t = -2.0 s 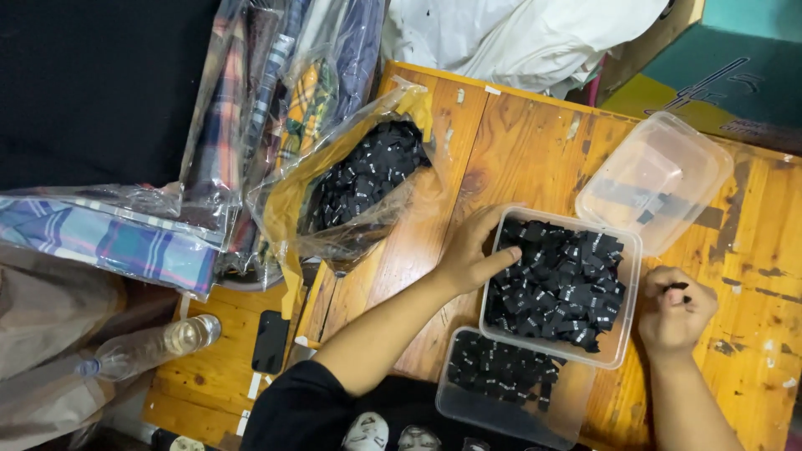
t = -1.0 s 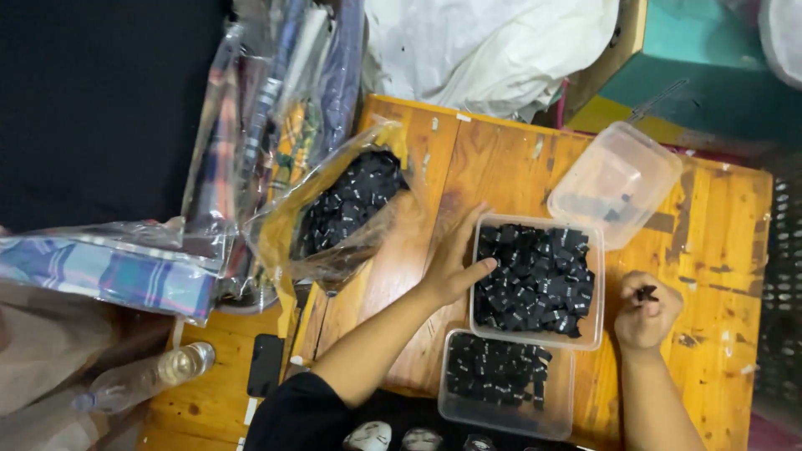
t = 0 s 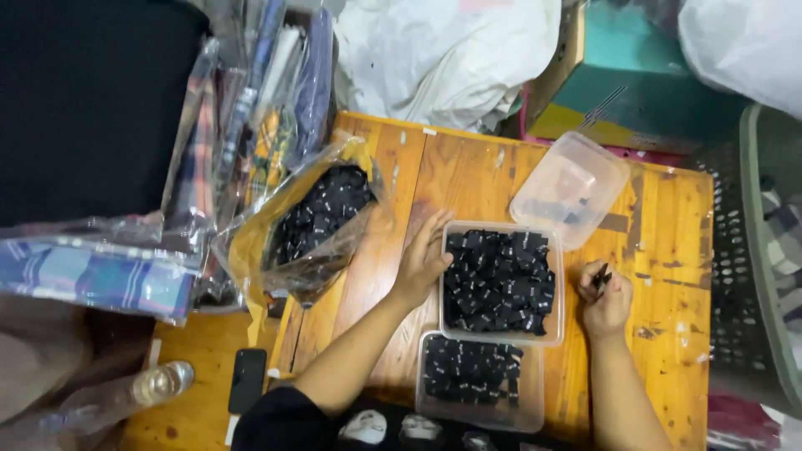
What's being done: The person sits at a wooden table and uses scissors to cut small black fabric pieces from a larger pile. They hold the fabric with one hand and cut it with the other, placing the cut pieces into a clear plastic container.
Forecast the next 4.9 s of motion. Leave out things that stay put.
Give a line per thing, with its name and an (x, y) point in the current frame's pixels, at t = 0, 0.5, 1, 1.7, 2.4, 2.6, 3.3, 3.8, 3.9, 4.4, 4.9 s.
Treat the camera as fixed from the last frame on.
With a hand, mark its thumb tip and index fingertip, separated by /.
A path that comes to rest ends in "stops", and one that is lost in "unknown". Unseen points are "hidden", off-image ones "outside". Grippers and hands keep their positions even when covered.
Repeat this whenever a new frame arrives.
small black thread snips: (600, 277) (595, 283) (595, 278) (594, 275) (590, 276) (589, 273) (592, 269) (637, 290) (591, 284) (459, 321) (471, 269)
empty clear plastic container: (569, 189) (569, 189) (569, 189) (569, 189) (569, 189) (569, 189) (569, 189) (609, 184) (546, 179) (410, 270) (398, 278)
small black fabric label: hidden hidden hidden hidden hidden (451, 278) (459, 282) (432, 262) (426, 257) (406, 252) (435, 276)
left hand: (454, 260)/(442, 214) (453, 272)/(446, 228) (454, 266)/(445, 227) (440, 282)/(445, 237) (458, 291)/(452, 288) (466, 278)/(463, 280) (478, 280)/(474, 280) (465, 280)/(472, 280) (418, 261)/(425, 257) (399, 258)/(398, 253) (427, 276)/(432, 274)
right hand: (619, 278)/(582, 290) (613, 281)/(579, 285) (614, 275)/(581, 278) (622, 270)/(573, 278) (619, 268)/(569, 278) (614, 266)/(567, 277) (575, 257)/(581, 244) (619, 252)/(618, 259) (550, 258)/(557, 257) (455, 326)/(441, 314) (436, 277)/(434, 263)

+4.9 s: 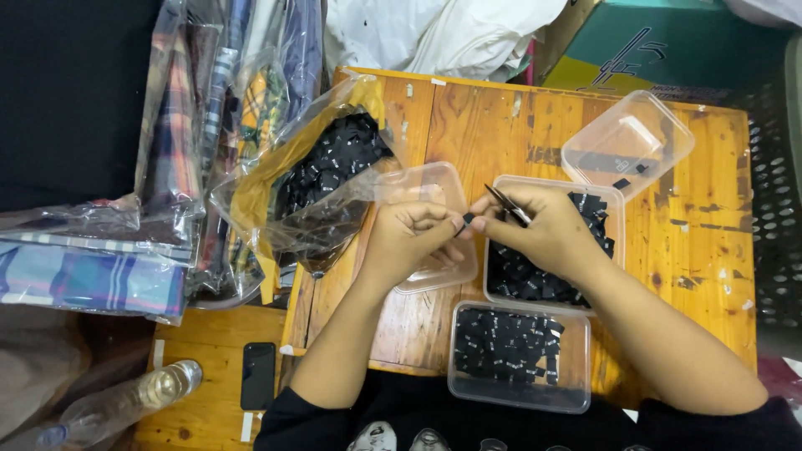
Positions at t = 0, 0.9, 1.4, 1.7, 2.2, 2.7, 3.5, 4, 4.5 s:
small black thread snips: (510, 207) (481, 217) (471, 218) (469, 219) (470, 219) (498, 193) (501, 211) (510, 192) (506, 186)
small black fabric label: (467, 219) (456, 200) (458, 207) (459, 209) (458, 210) (461, 204) stops
left hand: (459, 220)/(463, 219) (449, 207)/(448, 208) (451, 211)/(452, 213) (451, 213)/(452, 214) (452, 215)/(454, 214) (457, 213)/(457, 210) stops
right hand: (469, 220)/(466, 204) (481, 193)/(469, 236) (470, 196)/(474, 239) (468, 198)/(479, 238) (467, 198)/(480, 240) (462, 211)/(465, 192) (462, 232)/(465, 221) (467, 206)/(468, 200) (483, 189)/(472, 203)

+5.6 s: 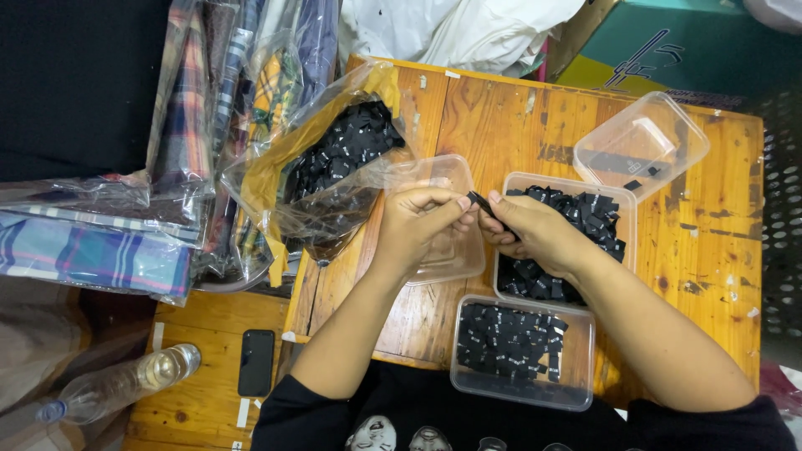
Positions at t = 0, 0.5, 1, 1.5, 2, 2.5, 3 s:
small black thread snips: (491, 213) (489, 213) (495, 210) (551, 191) (584, 222) (576, 234) (598, 212)
small black fabric label: (471, 199) (472, 202) (461, 200) (456, 228) (456, 228) (456, 228) hidden
left hand: (468, 198)/(471, 196) (467, 201)/(469, 199) (458, 199)/(461, 199) (444, 191)/(442, 218) (490, 198)/(499, 185) (533, 165)/(540, 166) (536, 217)/(539, 209)
right hand: (485, 188)/(495, 233) (486, 190)/(493, 237) (491, 182)/(494, 230) (569, 184)/(532, 205) (571, 235)/(566, 223) (573, 248)/(565, 238) (569, 222)/(558, 219)

